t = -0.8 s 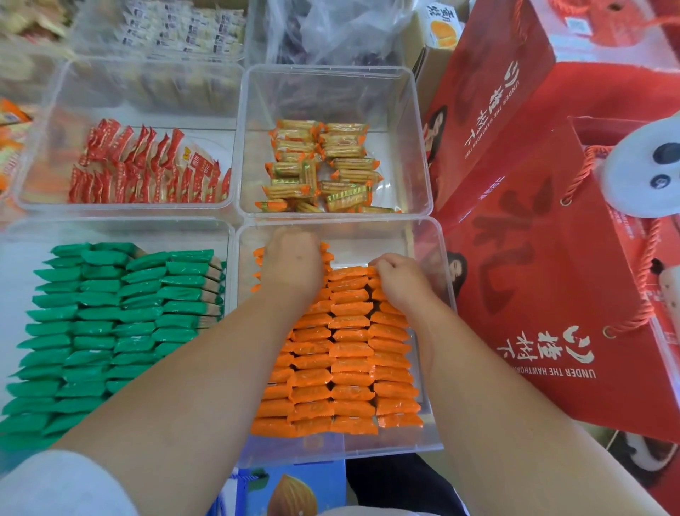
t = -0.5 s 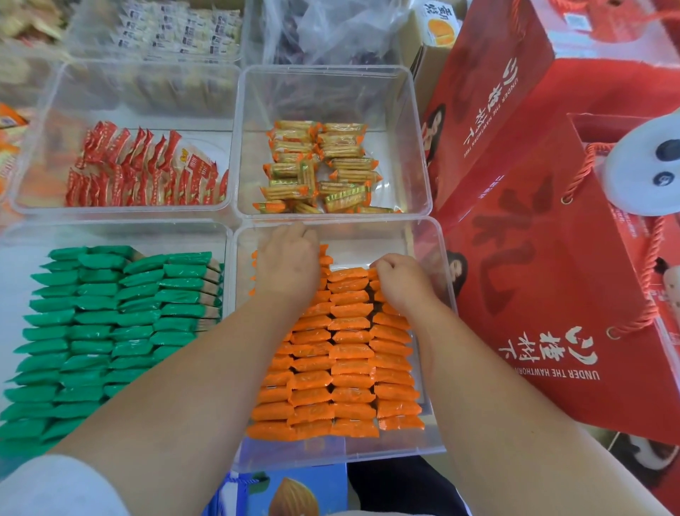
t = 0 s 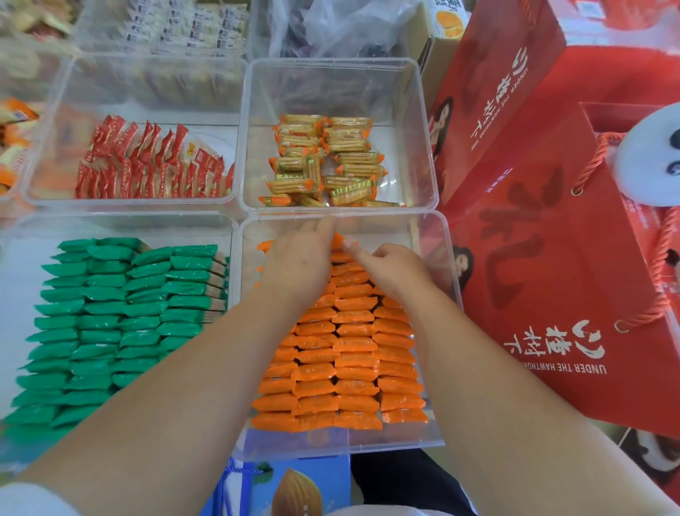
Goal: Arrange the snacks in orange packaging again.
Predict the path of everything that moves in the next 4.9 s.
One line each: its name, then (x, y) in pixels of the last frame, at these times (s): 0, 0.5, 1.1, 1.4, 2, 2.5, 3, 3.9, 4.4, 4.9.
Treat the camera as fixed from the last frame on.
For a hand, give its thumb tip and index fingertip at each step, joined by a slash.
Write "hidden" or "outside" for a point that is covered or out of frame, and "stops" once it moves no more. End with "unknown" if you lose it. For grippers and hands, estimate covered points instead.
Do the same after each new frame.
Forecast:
orange snack packet: (337, 241) (307, 224) (316, 233) (327, 254) (318, 251) (319, 255) (313, 254) stops
orange snack packet: hidden hidden (358, 250) (356, 254) (340, 256) (347, 253) (345, 258) (346, 257) stops
left hand: (320, 239)/(327, 239) (278, 209)/(280, 212) (300, 213)/(303, 218) (316, 250)/(323, 241) (324, 271)/(316, 246) (338, 271)/(316, 253) (341, 275)/(317, 250) (342, 279)/(314, 242) (293, 317)/(268, 273) (278, 372)/(230, 326)
right hand: (348, 235)/(367, 268) (337, 259)/(346, 255) (384, 247)/(379, 250) (378, 250)/(374, 254) (344, 246)/(341, 248) (355, 244)/(362, 260) (350, 250)/(361, 248) (354, 247)/(370, 249) (400, 287)/(405, 278) (390, 312)/(371, 337)

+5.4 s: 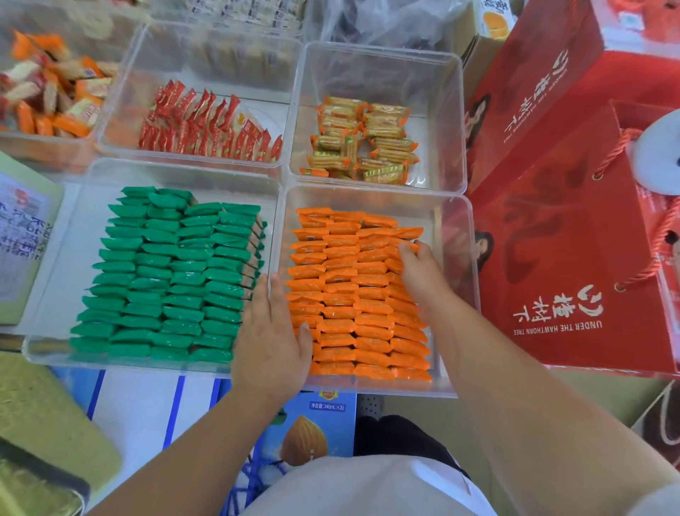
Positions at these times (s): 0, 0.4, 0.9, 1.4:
right hand: (405, 240)/(402, 241) (401, 227)/(401, 232) (333, 219)/(349, 225) (293, 228)/(315, 217)

